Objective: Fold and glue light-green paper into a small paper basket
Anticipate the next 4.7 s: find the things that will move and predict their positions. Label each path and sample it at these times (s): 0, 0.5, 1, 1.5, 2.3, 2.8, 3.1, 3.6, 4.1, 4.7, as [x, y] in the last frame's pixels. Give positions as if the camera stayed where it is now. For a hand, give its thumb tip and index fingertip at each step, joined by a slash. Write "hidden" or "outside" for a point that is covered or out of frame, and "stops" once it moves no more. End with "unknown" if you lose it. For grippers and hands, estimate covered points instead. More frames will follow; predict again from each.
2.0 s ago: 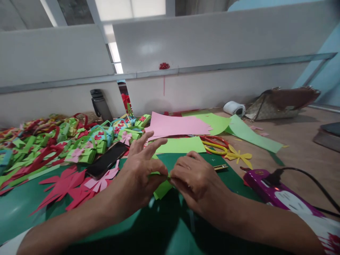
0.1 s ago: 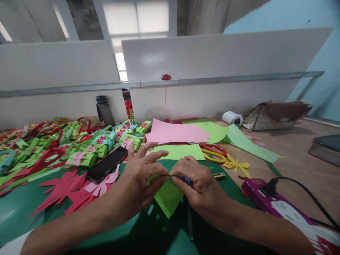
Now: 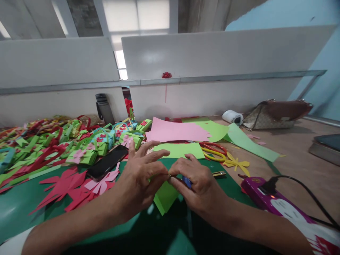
folded light-green paper basket: [166, 194] [166, 196] [163, 197] [156, 188] [156, 196] [157, 201] [160, 202] [158, 201] [142, 197] [126, 209]
left hand: [164, 171]/[168, 180] [166, 170]/[164, 181] [160, 164]/[166, 159] [121, 141]/[112, 158] [137, 154]/[138, 170] [144, 164]/[141, 176] [145, 166]/[140, 176] [143, 167]/[138, 175] [142, 164]/[135, 169] [146, 176]/[140, 177]
right hand: [171, 176]/[171, 183] [172, 173]/[173, 184] [172, 168]/[178, 181] [175, 158]/[179, 167] [170, 164]/[175, 170] [170, 164]/[175, 172] [171, 165]/[174, 172] [173, 167]/[176, 175] [179, 160]/[184, 171] [191, 191]/[185, 187]

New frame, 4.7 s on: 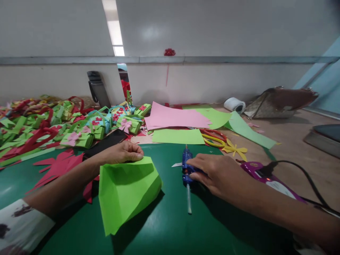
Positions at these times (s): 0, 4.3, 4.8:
folded light-green paper basket: [127, 190] [159, 170] [162, 169]
left hand: [147, 159]/[140, 161] [142, 210]/[150, 182] [142, 196]/[152, 181]

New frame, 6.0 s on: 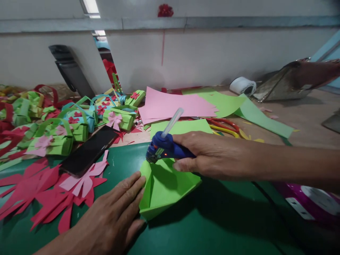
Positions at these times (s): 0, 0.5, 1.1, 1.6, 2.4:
blue hot glue gun: [166, 147] [160, 149] [163, 148] [168, 147] [174, 157]
left hand: [145, 216]/[150, 194] [143, 214]/[151, 197] [138, 212]/[148, 195] [139, 210]/[147, 196] [145, 214]/[152, 194]
right hand: [177, 163]/[185, 163] [175, 165]/[174, 162] [178, 163]/[176, 161] [181, 160]/[179, 158] [191, 171]/[184, 169]

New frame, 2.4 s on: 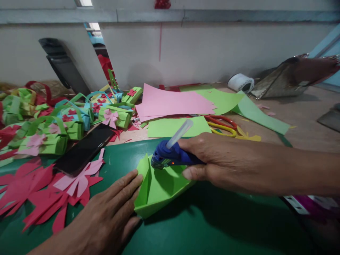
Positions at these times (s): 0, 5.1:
folded light-green paper basket: [161, 186] [168, 179]
left hand: [142, 213]/[149, 192] [148, 191]/[156, 184]

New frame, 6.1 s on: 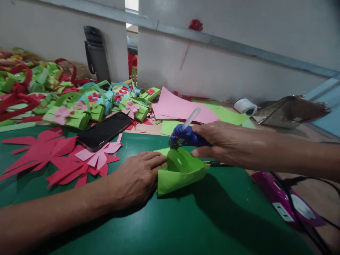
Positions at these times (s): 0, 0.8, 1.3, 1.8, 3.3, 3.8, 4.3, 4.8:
folded light-green paper basket: [180, 171] [180, 172] [179, 171] [177, 172] [176, 173] [170, 182] stops
blue hot glue gun: [186, 139] [186, 142] [192, 147] [251, 136] [236, 157] stops
left hand: [162, 177]/[171, 173] [161, 176]/[167, 177] [160, 177]/[167, 175] [162, 177]/[161, 187] [157, 170]/[168, 173] [162, 175]/[170, 171] [152, 172]/[167, 171] [155, 174]/[165, 173]

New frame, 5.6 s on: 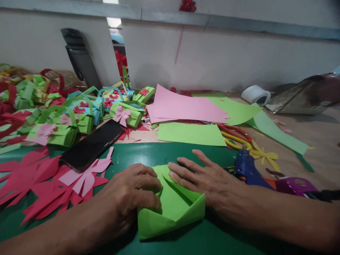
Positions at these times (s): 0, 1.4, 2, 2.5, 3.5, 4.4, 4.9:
left hand: [144, 200]/[164, 214] [143, 203]/[169, 203] [153, 201]/[168, 206] [137, 201]/[167, 205] [151, 199]/[168, 203] [152, 204]/[173, 204] [148, 197]/[170, 192]
right hand: [187, 194]/[169, 178] [186, 183]/[182, 166] [194, 194]/[183, 170] [172, 184]/[173, 161] [181, 146]/[173, 145] [168, 154]/[168, 146] [181, 151]/[172, 150]

